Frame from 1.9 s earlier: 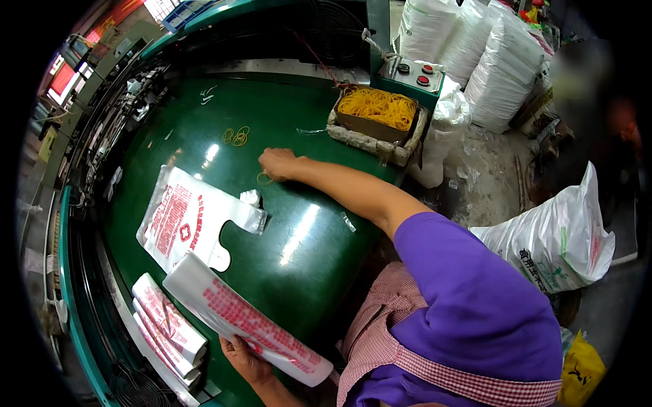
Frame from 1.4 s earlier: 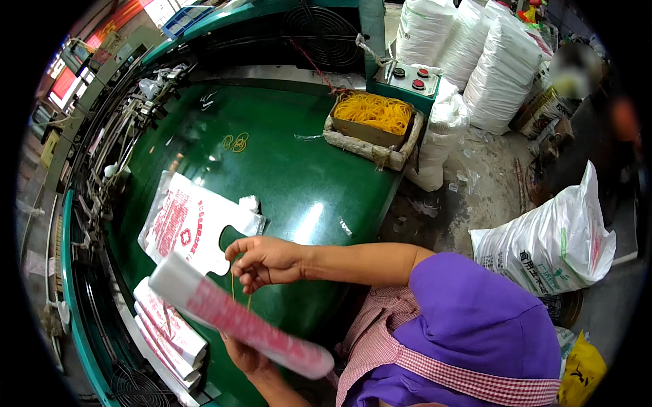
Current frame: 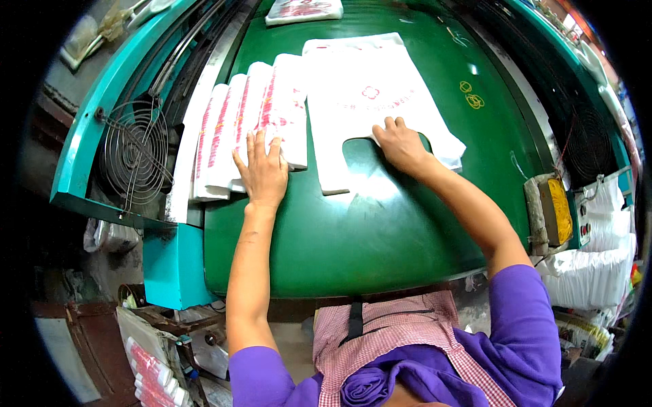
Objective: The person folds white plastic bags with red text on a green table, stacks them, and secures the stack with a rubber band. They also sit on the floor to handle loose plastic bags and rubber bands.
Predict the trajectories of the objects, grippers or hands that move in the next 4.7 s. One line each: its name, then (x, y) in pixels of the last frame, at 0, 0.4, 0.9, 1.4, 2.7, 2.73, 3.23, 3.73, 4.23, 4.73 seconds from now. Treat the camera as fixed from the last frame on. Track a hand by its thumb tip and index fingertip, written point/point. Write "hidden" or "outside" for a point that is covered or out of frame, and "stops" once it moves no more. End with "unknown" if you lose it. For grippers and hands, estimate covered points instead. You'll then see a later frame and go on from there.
white plastic bag bundle with red print: (372, 102) (406, 170) (427, 235) (396, 156) (402, 143) (404, 143) (410, 164) (406, 214) (405, 216) (394, 236)
left hand: (280, 159)/(278, 140) (320, 154)/(332, 157) (363, 229)/(364, 203) (316, 211)/(318, 186) (378, 201)/(387, 194) (377, 192)/(380, 187) (366, 218)/(381, 194) (344, 247)/(363, 233) (364, 229)/(375, 213) (337, 219)/(336, 209)
right hand: (388, 141)/(383, 133) (436, 244)/(411, 234) (499, 203)/(492, 188) (468, 200)/(453, 182) (401, 186)/(395, 166) (402, 185)/(397, 164) (398, 238)/(400, 206) (427, 230)/(421, 198) (436, 234)/(419, 227) (424, 225)/(425, 214)

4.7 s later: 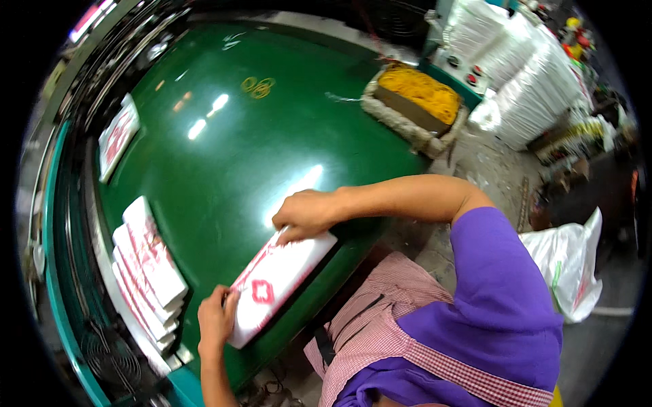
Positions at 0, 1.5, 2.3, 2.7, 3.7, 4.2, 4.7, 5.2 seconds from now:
white plastic bag bundle with red print: (275, 280) (246, 280) (147, 247) (141, 239) (142, 237) (150, 240) stops
white plastic bag bundle with red print: (118, 137) (118, 137) (118, 137) (130, 140) (188, 152) (217, 198) (237, 226) (251, 223)
yellow rubber band: hidden (229, 190) (140, 244) (140, 244) (140, 244) hidden hidden hidden
left hand: (235, 299)/(231, 291) (249, 291)/(229, 265) (183, 268)/(172, 253) (192, 264)/(184, 255) (190, 269)/(184, 261) (279, 283)/(230, 264) (220, 303)/(211, 291) (260, 337)/(258, 321)
right hand: (288, 250)/(288, 236) (251, 211)/(212, 169) (161, 240)/(149, 230) (147, 187)/(143, 181) (216, 176)/(209, 170) (157, 189)/(133, 175) (238, 215)/(223, 199) (375, 264)/(347, 222)

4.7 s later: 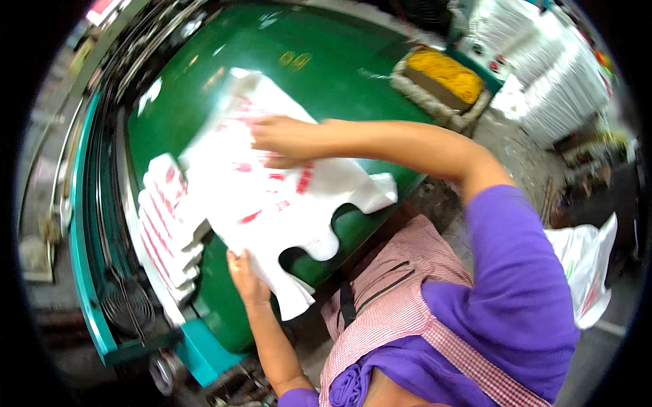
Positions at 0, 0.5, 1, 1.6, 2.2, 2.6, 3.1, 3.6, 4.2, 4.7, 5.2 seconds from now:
white plastic bag bundle with red print: (270, 183) (285, 178) (288, 178) (272, 170) (273, 164) (269, 168) (271, 181) (299, 237) (300, 214) (296, 202) (304, 225)
left hand: (246, 251)/(239, 241) (279, 290)/(280, 272) (277, 285)/(281, 273) (310, 257)/(310, 225) (281, 200)/(269, 181) (281, 210)/(285, 191) (272, 225)/(275, 203) (295, 267)/(302, 253) (303, 250)/(305, 224) (289, 219)/(273, 196) (296, 229)/(288, 220)
right hand: (275, 166)/(262, 152) (399, 223)/(376, 182) (395, 213)/(376, 203) (308, 212)/(309, 199) (312, 209)/(296, 178) (323, 162)/(313, 167) (352, 198)/(337, 210) (356, 209)/(323, 212) (341, 221)/(320, 199) (297, 128)/(294, 119) (310, 49)/(311, 49)

